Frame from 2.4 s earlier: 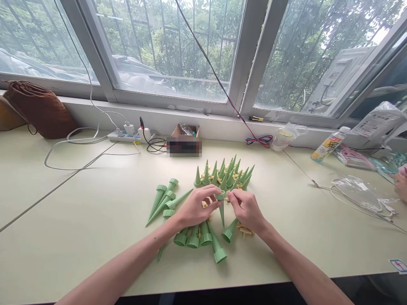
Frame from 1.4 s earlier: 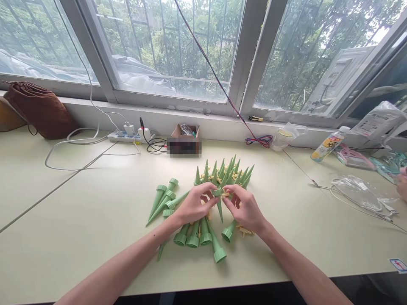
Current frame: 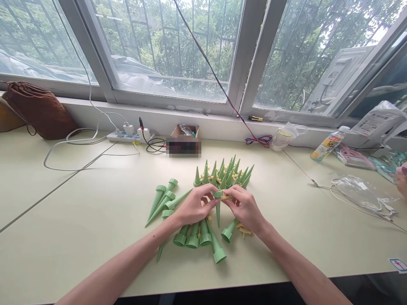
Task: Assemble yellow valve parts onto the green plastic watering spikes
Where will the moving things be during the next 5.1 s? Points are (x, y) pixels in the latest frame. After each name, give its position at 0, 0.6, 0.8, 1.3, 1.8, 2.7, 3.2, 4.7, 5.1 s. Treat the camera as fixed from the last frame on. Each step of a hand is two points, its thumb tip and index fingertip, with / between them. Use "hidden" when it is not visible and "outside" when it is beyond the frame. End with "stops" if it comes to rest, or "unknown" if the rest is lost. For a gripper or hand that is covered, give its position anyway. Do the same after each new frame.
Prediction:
right hand: (223, 198)/(220, 196) (224, 198)/(219, 196) (224, 198)/(219, 197) (224, 198)/(220, 199) (224, 198)/(224, 205) (228, 193)/(224, 193) (228, 193)/(225, 194) (223, 199)/(220, 195) (222, 201)/(220, 196)

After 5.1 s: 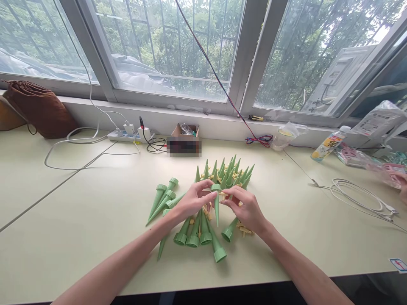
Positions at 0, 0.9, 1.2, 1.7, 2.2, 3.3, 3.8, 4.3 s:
left hand: (220, 193)/(216, 194) (220, 192)/(216, 192) (220, 193)/(216, 193) (220, 193)/(216, 193) (221, 196)/(216, 194) stops
right hand: (223, 200)/(221, 195) (223, 200)/(221, 196) (223, 200)/(221, 196) (223, 200)/(221, 196) (224, 197)/(222, 199) (226, 196)/(226, 206) (226, 195)/(230, 208) (227, 193)/(227, 205)

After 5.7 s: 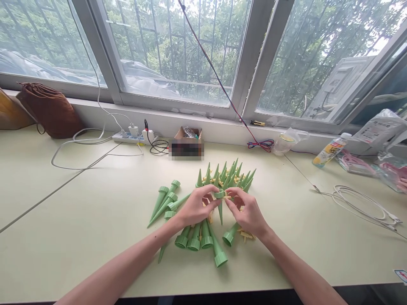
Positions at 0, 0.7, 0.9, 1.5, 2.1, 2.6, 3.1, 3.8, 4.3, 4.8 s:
right hand: (227, 200)/(225, 194) (227, 201)/(223, 197) (226, 201)/(222, 197) (226, 201)/(221, 199) (226, 201)/(222, 203) (225, 202)/(223, 206) (226, 199)/(225, 205) (226, 199)/(231, 210) stops

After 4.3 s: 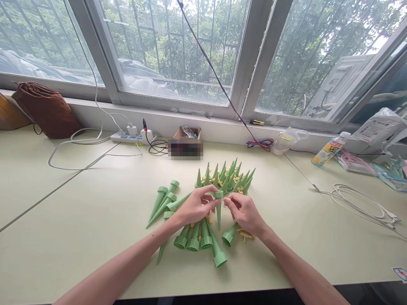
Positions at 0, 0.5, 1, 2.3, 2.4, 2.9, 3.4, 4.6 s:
right hand: (226, 199)/(231, 211) (226, 198)/(232, 210) (226, 198)/(231, 211) (226, 200)/(223, 195) (226, 200)/(223, 196) (226, 201)/(223, 199) (226, 201)/(223, 201) (225, 203)/(223, 207)

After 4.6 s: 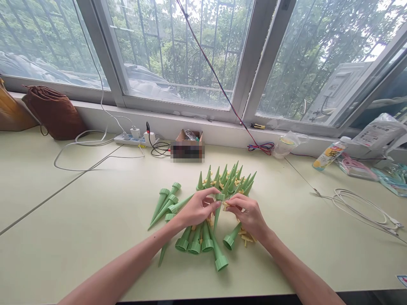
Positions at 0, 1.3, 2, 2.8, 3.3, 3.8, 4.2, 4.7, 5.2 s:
right hand: (227, 206)/(225, 209) (227, 203)/(225, 209) (228, 202)/(230, 212) (228, 201)/(226, 198) (230, 202)/(225, 194) (230, 202)/(224, 197) (230, 202)/(224, 201) (228, 203)/(225, 204) (226, 204)/(226, 207)

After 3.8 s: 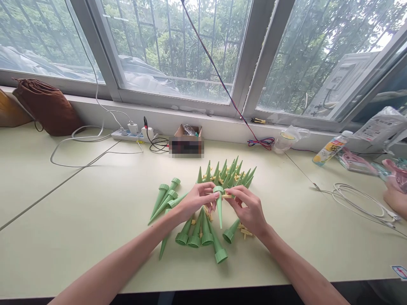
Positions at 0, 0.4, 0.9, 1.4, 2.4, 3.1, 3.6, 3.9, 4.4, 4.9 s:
left hand: (222, 193)/(218, 197) (223, 194)/(219, 198) (222, 198)/(220, 195) (222, 199)/(223, 197) (222, 198)/(223, 195) (221, 191)/(217, 189) (222, 193)/(219, 192) (223, 195)/(219, 194) (224, 198)/(221, 194) (222, 202)/(225, 200)
right hand: (229, 197)/(223, 193) (229, 197)/(224, 196) (227, 198)/(224, 199) (225, 199)/(225, 202) (226, 199)/(231, 208) (228, 195)/(228, 193) (226, 200)/(227, 197) (225, 202)/(227, 202) (224, 204)/(230, 207) (226, 203)/(233, 210)

